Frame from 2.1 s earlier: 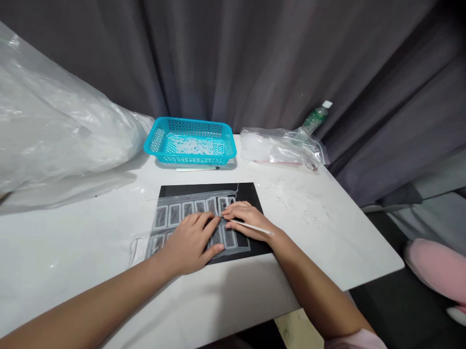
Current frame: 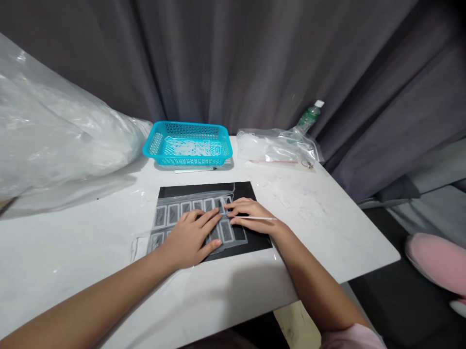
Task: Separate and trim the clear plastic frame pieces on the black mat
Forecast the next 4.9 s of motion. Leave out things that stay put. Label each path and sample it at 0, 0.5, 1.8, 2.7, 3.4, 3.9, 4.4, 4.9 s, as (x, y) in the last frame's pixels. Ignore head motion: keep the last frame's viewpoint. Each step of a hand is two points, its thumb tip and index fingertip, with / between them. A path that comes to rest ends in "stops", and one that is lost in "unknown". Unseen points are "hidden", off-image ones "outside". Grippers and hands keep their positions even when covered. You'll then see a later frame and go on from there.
white craft knife: (254, 218) (275, 200) (263, 211) (246, 219) (261, 206) (260, 210) (257, 224) (250, 217)
clear rectangular plastic frame: (228, 204) (230, 204) (225, 206) (219, 203) (220, 201) (218, 200) (218, 200) (192, 188)
left hand: (220, 241)/(223, 216) (220, 241)/(224, 217) (224, 227)/(223, 209) (227, 212)/(226, 210) (219, 196)/(220, 204) (219, 196)/(218, 195) (224, 209)/(224, 209) (188, 180)/(188, 184)
right hand: (230, 223)/(227, 219) (250, 190)/(247, 192) (236, 208)/(236, 207) (228, 207)/(242, 207) (240, 195)/(241, 204) (238, 198)/(240, 206) (232, 207)/(227, 211) (236, 205)/(241, 213)

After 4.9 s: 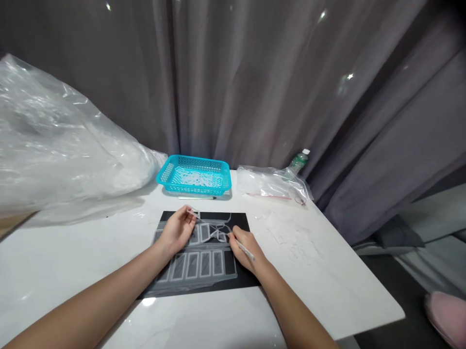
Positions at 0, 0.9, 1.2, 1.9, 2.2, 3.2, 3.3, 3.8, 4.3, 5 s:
white craft knife: (244, 248) (264, 246) (258, 246) (280, 271) (274, 266) (268, 286) (264, 306) (310, 247) (294, 244) (268, 224)
clear rectangular plastic frame: (194, 214) (225, 245) (228, 255) (246, 262) (246, 260) (246, 260) (246, 260) (244, 264) (249, 271) (214, 250)
left hand: (191, 207)/(191, 210) (207, 219)/(232, 233) (211, 224)/(235, 236) (238, 290)/(245, 280) (236, 285)/(243, 278) (235, 279)/(242, 277) (235, 278)/(241, 277) (234, 278)/(241, 276) (246, 255)/(247, 261) (197, 212)/(233, 217)
right hand: (232, 235)/(235, 243) (237, 254)/(239, 251) (236, 260)/(236, 259) (255, 270)/(257, 274) (249, 272)/(250, 271) (245, 278)/(242, 281) (245, 279)/(239, 279) (303, 234)/(302, 237) (271, 224)/(270, 227) (256, 207)/(251, 216)

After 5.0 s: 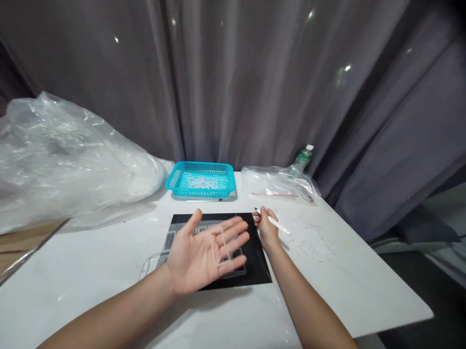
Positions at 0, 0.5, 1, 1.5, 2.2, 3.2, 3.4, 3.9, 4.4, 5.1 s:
white craft knife: (275, 222) (273, 225) (269, 224) (254, 236) (243, 258) (246, 233) (240, 245) (279, 220) (247, 238) (243, 257)
clear rectangular plastic frame: (220, 246) (174, 256) hidden hidden hidden hidden hidden hidden hidden hidden
clear rectangular plastic frame: (230, 238) (230, 238) (230, 238) (228, 240) (226, 235) (225, 231) stops
left hand: (202, 213)/(235, 215) (184, 211)/(211, 211) (192, 170)/(198, 178) (220, 253)/(226, 249) (216, 251)/(221, 253) (218, 250)/(224, 246) stops
right hand: (261, 206)/(257, 215) (257, 208)/(255, 217) (254, 208)/(253, 216) (231, 233)/(229, 233) (229, 237)/(232, 242) (227, 236)/(228, 240) (226, 240)/(225, 246) (271, 209)/(268, 210) (228, 238)/(229, 241) (225, 244)/(224, 247)

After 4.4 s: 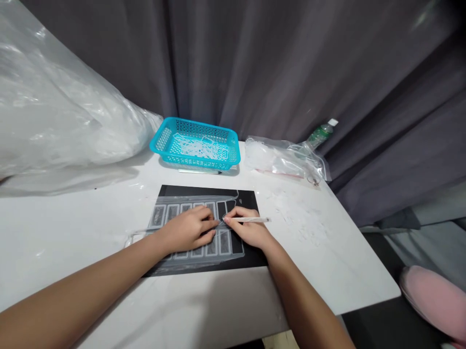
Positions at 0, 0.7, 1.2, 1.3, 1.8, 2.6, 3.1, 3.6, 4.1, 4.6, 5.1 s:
white craft knife: (248, 220) (241, 239) (287, 209) (269, 220) (270, 233) (266, 218) (264, 219) (258, 219) (252, 222) (230, 234) (236, 228)
clear rectangular plastic frame: (221, 211) (221, 211) (221, 210) (220, 212) (213, 214) (184, 222) (186, 226) (200, 202) hidden hidden hidden
left hand: (213, 232)/(220, 225) (212, 230)/(220, 227) (214, 231)/(220, 223) (212, 225)/(217, 212) (190, 197)/(220, 198) (183, 194)/(217, 198) (186, 195)/(224, 203) (206, 189)/(208, 204) (210, 171)/(207, 168) (187, 254)/(200, 228) (186, 256)/(200, 229)
right hand: (226, 218)/(226, 222) (221, 224)/(220, 227) (275, 191)/(272, 192) (252, 203)/(251, 202) (244, 222)/(240, 221) (246, 205)/(244, 207) (243, 206)/(242, 208) (239, 207)/(237, 209) (231, 213)/(228, 211) (211, 232)/(211, 231) (222, 218)/(219, 221)

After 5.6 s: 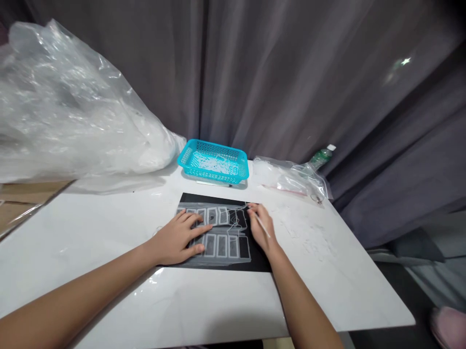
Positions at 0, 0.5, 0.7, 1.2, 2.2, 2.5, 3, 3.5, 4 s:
white craft knife: (261, 223) (269, 222) (232, 238) (229, 238) (216, 236) (219, 239) (289, 210) (203, 232) (210, 232)
left hand: (205, 248)/(215, 227) (199, 245)/(209, 229) (197, 247)/(207, 233) (197, 246)/(207, 234) (193, 230)/(195, 208) (192, 231)/(195, 209) (191, 228)/(193, 205) (185, 228)/(187, 203) (184, 228)/(188, 203)
right hand: (252, 211)/(250, 213) (252, 213)/(253, 216) (215, 234)/(216, 236) (214, 233)/(213, 236) (200, 234)/(201, 236) (203, 230)/(202, 232) (271, 206)/(273, 209) (188, 233)/(192, 234) (196, 224)/(195, 226)

